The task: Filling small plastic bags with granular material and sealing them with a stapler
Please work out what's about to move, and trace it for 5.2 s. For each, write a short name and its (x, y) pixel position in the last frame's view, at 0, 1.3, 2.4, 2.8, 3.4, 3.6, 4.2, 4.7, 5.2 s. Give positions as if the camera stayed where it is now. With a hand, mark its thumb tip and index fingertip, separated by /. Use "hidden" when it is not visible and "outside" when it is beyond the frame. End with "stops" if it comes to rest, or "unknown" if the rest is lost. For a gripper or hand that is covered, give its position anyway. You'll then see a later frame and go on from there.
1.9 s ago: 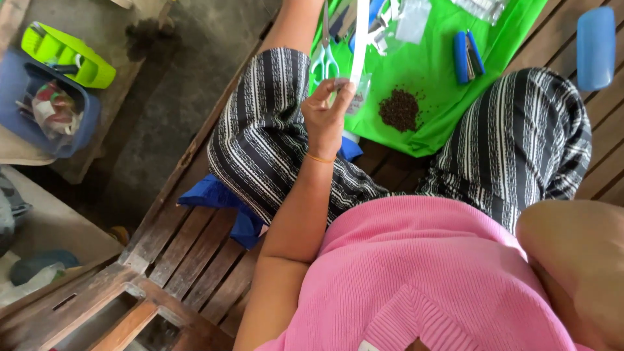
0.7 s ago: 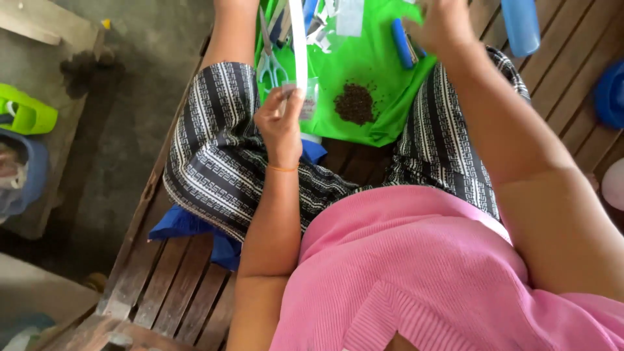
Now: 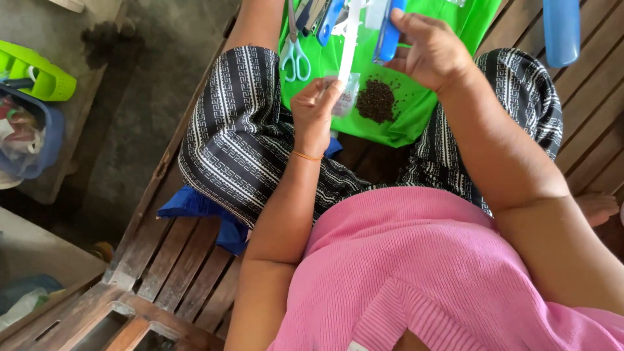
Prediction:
small blue stapler: (390, 31) (355, 60) (387, 41) (435, 27) (439, 38) stops
white paper strip with filled packets: (348, 54) (345, 65) (333, 56) (288, 29) outside (303, 36) stops
small clear plastic bag: hidden hidden hidden hidden hidden (382, 5) (375, 30) (350, 81) (344, 86)
left hand: (338, 84)/(342, 79) (343, 84)/(352, 88) (349, 87)/(344, 78) (314, 78)/(299, 70) (318, 79)/(295, 55) (320, 78)/(301, 55) (321, 72)/(314, 60) (340, 69)/(341, 62) (343, 86)/(340, 81)
right hand: (403, 15)/(386, 18) (364, 52)/(361, 49) (388, 45)/(392, 40) (423, 44)/(449, 21) (390, 37)/(381, 31) (379, 37)/(379, 21) (377, 26)/(381, 21) (357, 61)/(357, 61) (354, 89)/(350, 65)

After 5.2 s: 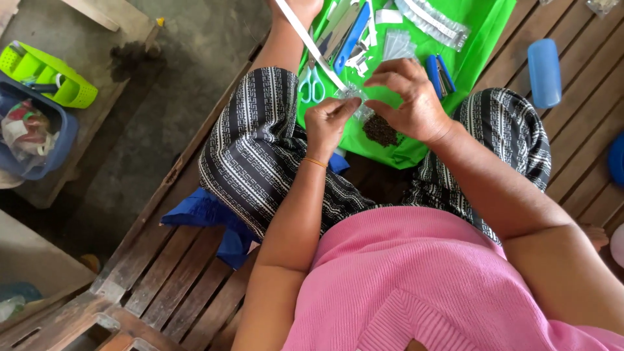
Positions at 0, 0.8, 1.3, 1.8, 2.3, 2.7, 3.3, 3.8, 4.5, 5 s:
small clear plastic bag: (358, 104) (372, 123) (369, 107) (362, 101) (362, 103) (368, 106) (382, 113) (381, 115) (369, 109) (376, 114)
left hand: (358, 103)/(355, 100) (366, 109)/(372, 109) (369, 108)/(367, 95) (356, 100)/(353, 95) (356, 99)/(353, 94) (363, 106)/(361, 104) (375, 119)/(372, 116) (377, 121)/(374, 118) (365, 110)/(361, 108) (369, 117)/(366, 113)
right hand: (369, 105)/(368, 82) (373, 120)/(375, 111) (378, 95)/(367, 105) (393, 89)/(395, 83) (373, 133)/(377, 121) (381, 132)/(375, 129) (393, 106)/(396, 97) (391, 105)/(395, 103) (381, 137)/(376, 132) (392, 115)/(392, 109)

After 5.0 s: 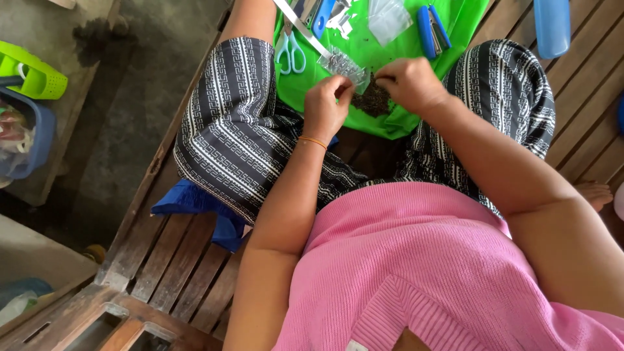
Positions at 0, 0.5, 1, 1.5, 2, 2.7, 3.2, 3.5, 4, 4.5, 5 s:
small clear plastic bag: (360, 83) (363, 85) (365, 88) (354, 78) (336, 75) (355, 81) (353, 77) (356, 80) (358, 87) (355, 85) (356, 82)
left hand: (353, 87)/(349, 83) (357, 90)/(353, 88) (359, 93)/(355, 88) (350, 79)/(347, 75) (330, 75)/(328, 78) (351, 83)/(346, 81) (345, 75)/(336, 63) (346, 73)/(347, 66) (350, 80)/(352, 74) (335, 69)/(349, 76) (345, 76)/(348, 74)
right hand: (378, 83)/(378, 75) (372, 83)/(374, 74) (367, 78)/(379, 64) (376, 77)/(379, 70) (366, 104)/(371, 100) (368, 64)/(367, 50) (367, 70)/(368, 65) (367, 73)/(365, 69) (364, 82)/(362, 72) (369, 84)/(366, 76) (375, 78)/(367, 62)

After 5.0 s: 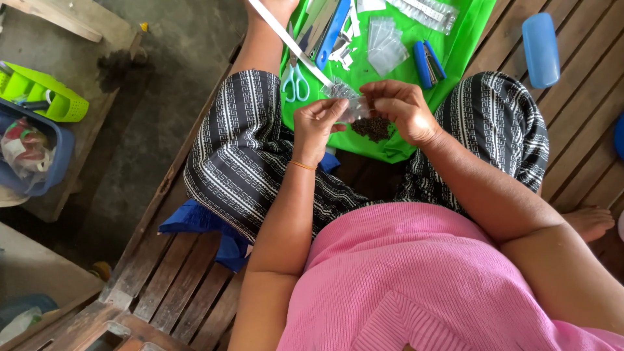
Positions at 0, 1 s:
right hand: (372, 105)/(364, 90) (364, 102)/(362, 102)

